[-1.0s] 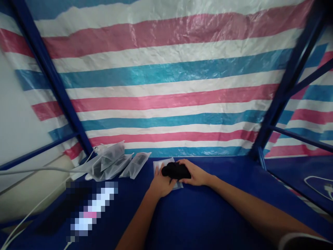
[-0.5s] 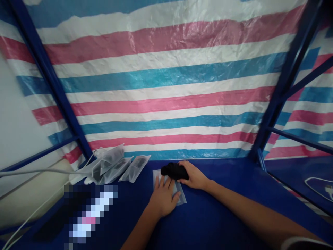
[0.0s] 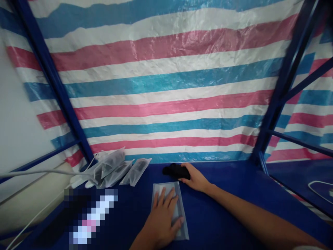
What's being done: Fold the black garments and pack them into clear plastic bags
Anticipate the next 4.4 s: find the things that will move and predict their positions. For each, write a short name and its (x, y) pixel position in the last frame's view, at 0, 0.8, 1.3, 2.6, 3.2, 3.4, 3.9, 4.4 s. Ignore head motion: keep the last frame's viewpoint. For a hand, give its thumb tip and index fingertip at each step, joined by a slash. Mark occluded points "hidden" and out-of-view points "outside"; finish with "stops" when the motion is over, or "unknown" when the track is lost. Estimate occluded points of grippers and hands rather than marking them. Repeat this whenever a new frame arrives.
black garment with orange logo: (176, 172) (202, 173) (198, 175) (221, 203) (213, 191) (209, 194) stops
clear plastic bag: (170, 210) (156, 189) (156, 189) (156, 189) (150, 188) (151, 188) stops
clear plastic bag: (137, 172) (137, 172) (137, 172) (137, 172) (137, 172) (137, 172) (137, 170) (176, 162)
left hand: (183, 218)/(180, 197) (181, 170)/(180, 164) (170, 172)/(171, 165) (178, 177)/(177, 172) (168, 170)/(163, 166) (163, 169)/(158, 170) (134, 169)/(142, 164) (173, 163)/(181, 170)
right hand: (180, 179)/(180, 167) (200, 171)/(202, 159) (213, 170)/(212, 160) (210, 181)/(208, 180) (208, 184)/(204, 173) (208, 181)/(205, 173) (207, 181)/(205, 173) (201, 185)/(197, 173)

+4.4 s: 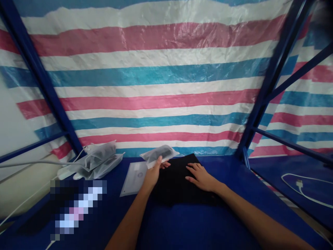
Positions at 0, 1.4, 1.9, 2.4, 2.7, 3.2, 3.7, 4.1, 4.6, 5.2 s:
clear plastic bag: (160, 155) (169, 167) (169, 167) (169, 167) (167, 166) (166, 165) (180, 160) (183, 160) (187, 158) (179, 159)
right hand: (187, 178)/(184, 167) (186, 171)/(185, 172) (186, 171)/(185, 172) (190, 169)/(185, 165) (190, 168)/(190, 165) (190, 168)/(189, 168) (199, 158)/(200, 156) (192, 166)/(188, 158) (192, 164)/(188, 162) (192, 166)/(188, 164)

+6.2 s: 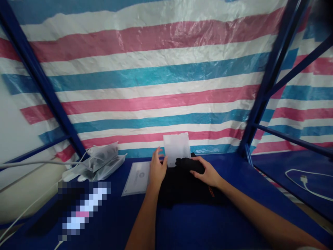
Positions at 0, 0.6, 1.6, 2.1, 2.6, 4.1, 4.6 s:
clear plastic bag: (177, 149) (182, 158) (186, 160) (186, 161) (176, 158) (138, 176) (138, 176)
black garment with orange logo: (190, 166) (190, 168) (188, 180) (188, 179) (192, 167) (192, 167) (187, 166)
left hand: (167, 156)/(161, 148) (177, 164)/(181, 157) (184, 172)/(188, 171) (183, 171)/(188, 172) (166, 155)/(168, 155) (143, 185)/(149, 183) (180, 162)/(177, 157)
right hand: (192, 172)/(190, 161) (199, 168)/(193, 159) (194, 186)/(185, 167) (194, 184)/(186, 171) (196, 169)/(194, 158) (194, 166)/(190, 160) (194, 159)/(185, 158)

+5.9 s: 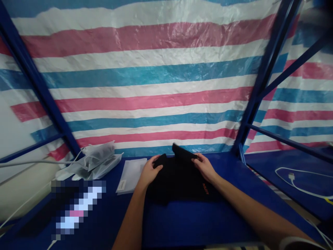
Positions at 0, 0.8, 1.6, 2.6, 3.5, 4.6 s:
black garment with orange logo: (176, 167) (175, 175) (173, 177) (181, 187) stops
clear plastic bag: (101, 153) (101, 153) (101, 153) (119, 157) (172, 161) (178, 158)
left hand: (162, 165)/(160, 156) (152, 160)/(164, 166) (154, 162)/(153, 160) (129, 154)/(128, 153) (176, 169)/(179, 167) (166, 161)/(168, 160)
right hand: (191, 160)/(192, 159) (211, 145)/(212, 162) (191, 165)/(188, 161) (191, 167)/(189, 165) (186, 172)/(183, 169) (194, 157)/(193, 158)

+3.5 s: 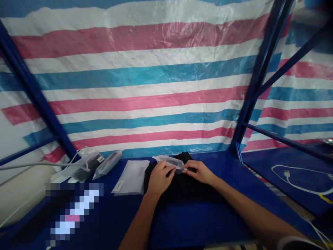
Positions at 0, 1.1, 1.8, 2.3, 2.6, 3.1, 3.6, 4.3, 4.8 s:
clear plastic bag: (170, 162) (175, 159) (178, 163) (178, 160) (183, 164) (174, 159) (164, 155) stops
black garment with orange logo: hidden hidden (179, 163) (179, 163) (181, 166) (187, 163) stops
left hand: (174, 169)/(177, 167) (163, 162)/(166, 161) (169, 164)/(172, 163) (172, 165)/(174, 159) (175, 167)/(177, 167) (161, 158)/(163, 159) (159, 158)/(159, 155) (170, 167)/(166, 156) (169, 167)/(167, 157)
right hand: (184, 173)/(181, 170) (191, 158)/(191, 159) (187, 168)/(181, 161) (185, 166)/(181, 161) (184, 173)/(179, 166) (188, 166)/(183, 161) (189, 164)/(182, 163) stops

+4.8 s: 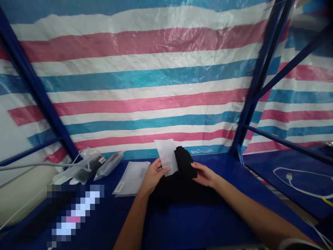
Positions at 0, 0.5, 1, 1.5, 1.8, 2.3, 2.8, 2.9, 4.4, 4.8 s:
clear plastic bag: (166, 156) (163, 160) (168, 157) (170, 161) (171, 162) (171, 162) (170, 162) (175, 159) (131, 176) (131, 176)
black garment with orange logo: (186, 163) (182, 169) (180, 168) (179, 171) (179, 174) (178, 175) (180, 173) (180, 172) (179, 162) (180, 167)
left hand: (170, 168)/(168, 158) (158, 158)/(158, 154) (160, 161)/(160, 158) (164, 165)/(169, 161) (172, 170)/(177, 165) (170, 170)/(176, 167) (170, 169)/(177, 165) (168, 169)/(175, 164) (167, 159)/(168, 156) (174, 165)/(171, 158)
right hand: (191, 165)/(184, 164) (188, 179)/(181, 167) (187, 172)/(182, 159) (185, 178)/(176, 168) (184, 179)/(175, 167) (183, 179)/(174, 169) (184, 173)/(177, 164) (186, 169)/(180, 160) unknown

